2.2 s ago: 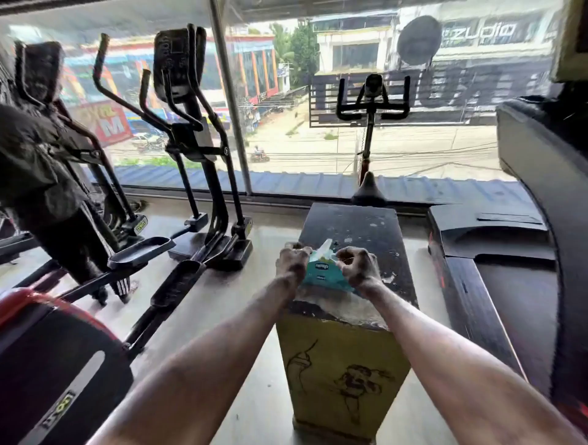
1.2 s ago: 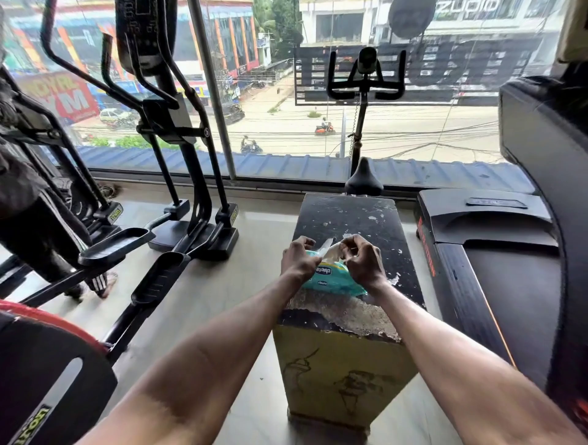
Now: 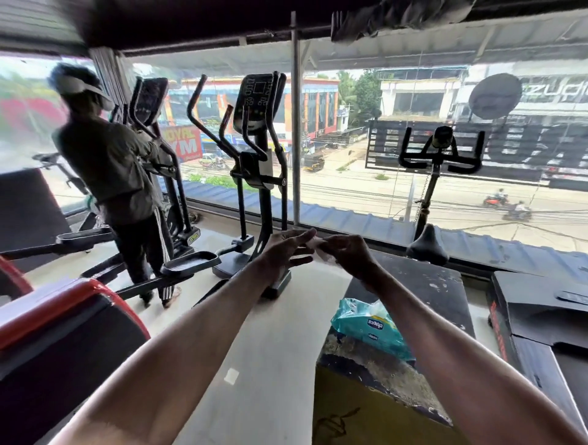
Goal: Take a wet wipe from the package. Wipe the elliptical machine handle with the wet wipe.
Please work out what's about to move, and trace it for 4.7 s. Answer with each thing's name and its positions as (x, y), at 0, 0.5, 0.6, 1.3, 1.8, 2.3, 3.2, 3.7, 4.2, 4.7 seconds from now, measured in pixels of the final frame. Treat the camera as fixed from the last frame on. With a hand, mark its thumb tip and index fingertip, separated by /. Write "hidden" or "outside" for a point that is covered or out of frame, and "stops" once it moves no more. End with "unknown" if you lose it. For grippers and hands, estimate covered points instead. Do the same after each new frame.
white wet wipe: (321, 249) (254, 216) (243, 207) (256, 155) (269, 128) (276, 107) (277, 76) (272, 80) stops
left hand: (314, 236)/(315, 238) (246, 210)/(249, 200) (237, 203)/(241, 193) (256, 152)/(254, 151) (267, 127)/(267, 124) (274, 103)/(274, 103) (271, 97)/(271, 101) (269, 100)/(271, 100) (268, 102)/(271, 105) (270, 99)/(270, 110)
right hand: (318, 247)/(317, 245) (245, 204)/(248, 206) (246, 200)/(246, 201) (259, 141)/(269, 145) (271, 129)/(273, 126) (279, 103)/(282, 101) (279, 79)/(278, 74) (277, 80)/(273, 77) stops

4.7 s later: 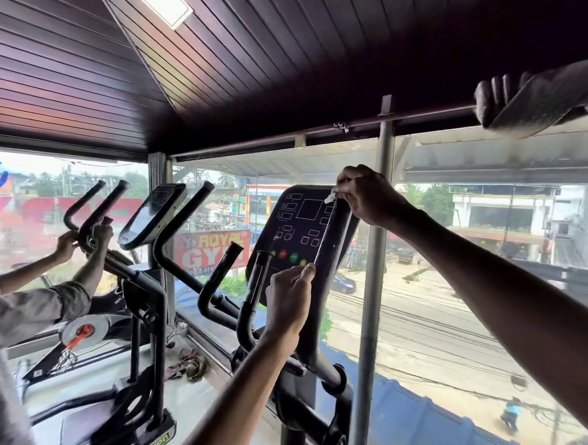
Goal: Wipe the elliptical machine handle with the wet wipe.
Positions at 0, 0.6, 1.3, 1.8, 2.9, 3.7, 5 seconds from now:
white wet wipe: (331, 196) (333, 207) (333, 203) (326, 222) (332, 197) (322, 236) (307, 298)
left hand: (316, 262)/(314, 287) (313, 267)/(321, 274) (308, 273)/(321, 269) (302, 293)/(318, 290) (303, 296)/(320, 288) (298, 306)/(317, 295) (295, 324)/(310, 317)
right hand: (344, 193)/(336, 188) (349, 210)/(336, 201) (348, 210)/(338, 204) (345, 221)/(331, 215) (350, 198)/(336, 194) (344, 240)/(326, 230) (329, 298)/(306, 290)

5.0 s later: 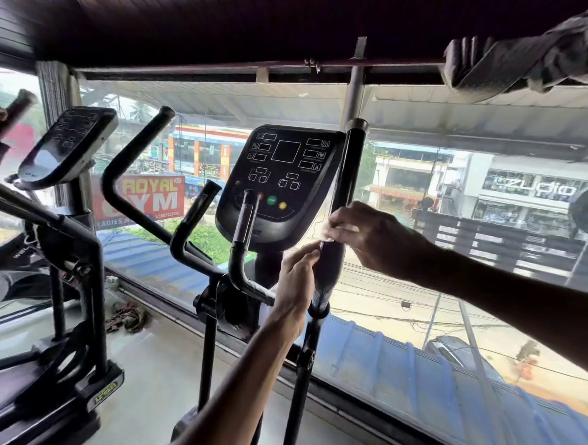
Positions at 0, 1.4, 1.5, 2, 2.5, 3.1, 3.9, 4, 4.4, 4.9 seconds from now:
white wet wipe: (329, 231) (328, 229) (322, 251) (335, 196) (324, 277) (330, 241) (332, 291) (325, 297) (318, 297) (317, 304)
left hand: (315, 256)/(329, 248) (310, 281)/(323, 265) (310, 282)/(323, 266) (308, 272)/(331, 262) (308, 255)/(324, 263) (306, 240)/(330, 261) (299, 236)/(323, 261) (301, 236)/(323, 259) (309, 248)/(326, 255) (311, 251)/(329, 260)
right hand: (350, 231)/(329, 223) (342, 248)/(329, 234) (337, 256)/(325, 242) (346, 199)/(343, 198) (326, 295)/(329, 280) (329, 259)/(335, 244) (327, 298)/(328, 298) (324, 298)/(324, 299) (320, 297)/(320, 298) (319, 299)/(322, 302)

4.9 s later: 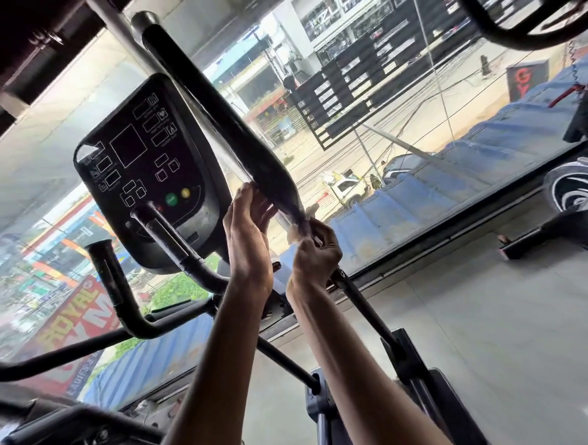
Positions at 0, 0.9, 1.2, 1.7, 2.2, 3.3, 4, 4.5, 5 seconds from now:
white wet wipe: (301, 225) (287, 211) (301, 228) (306, 230) (312, 228) (312, 213) (306, 212) (301, 206) (295, 197)
left hand: (247, 189)/(269, 178) (249, 186)/(267, 179) (255, 187)/(268, 180) (252, 190)/(250, 187) (253, 188)/(252, 184) (281, 178)/(282, 187) (281, 164)/(282, 168) unknown
right hand: (298, 220)/(303, 220) (289, 217)/(294, 216) (300, 227)/(304, 226) (302, 232)/(305, 230) (310, 227)/(311, 229) (314, 215)/(309, 210) (315, 214)/(305, 212) unknown

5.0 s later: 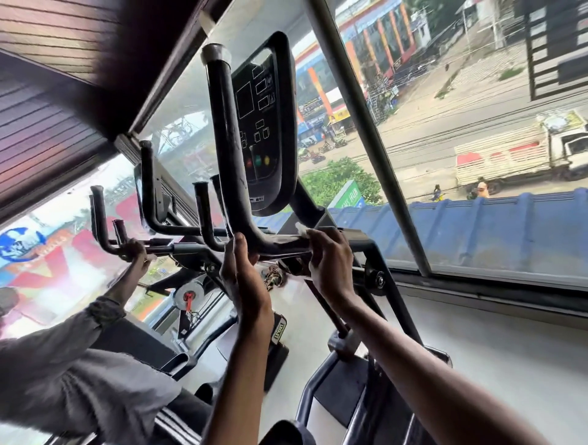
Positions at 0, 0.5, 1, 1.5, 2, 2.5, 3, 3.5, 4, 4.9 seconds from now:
white wet wipe: (304, 231) (332, 231) (288, 230) (268, 232) (264, 225) (251, 213) (241, 170) (232, 128) (218, 113) (223, 49)
left hand: (235, 236)/(242, 229) (245, 232)/(252, 225) (245, 233)/(252, 223) (242, 236)/(252, 232) (240, 244)/(254, 235) (236, 231)/(234, 214) (231, 215)/(230, 200) (230, 192)/(225, 180) (229, 180)/(225, 164) (225, 150)/(226, 142)
right hand: (312, 242)/(304, 231) (341, 248)/(332, 233) (300, 235)/(292, 233) (283, 245)/(276, 241) (276, 237)/(271, 233) (258, 219)/(252, 216) (252, 183)/(246, 180) (243, 140)/(237, 136) (236, 126)/(226, 114) (231, 69)/(224, 58)

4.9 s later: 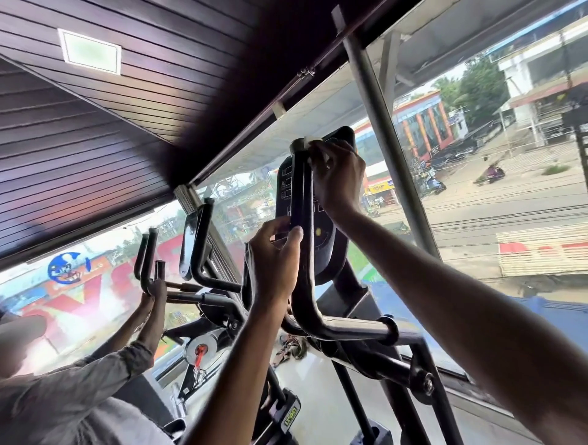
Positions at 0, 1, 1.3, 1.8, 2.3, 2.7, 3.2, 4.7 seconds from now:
white wet wipe: (311, 143) (291, 145) (292, 141) (282, 202) (287, 304) (316, 366) (330, 387) (359, 328)
left hand: (299, 227)/(300, 220) (296, 230)/(297, 217) (293, 230)/(290, 216) (281, 282)/(298, 279) (293, 316)/(302, 299) (317, 373)/(317, 359) (334, 374)/(335, 375) (356, 331)/(362, 322)
right hand: (314, 158)/(310, 150) (304, 152)/(290, 144) (302, 145)/(290, 140) (303, 209)/(287, 210) (301, 310)/(293, 304) (331, 373)/(323, 367) (342, 395)/(344, 387) (369, 351)/(375, 338)

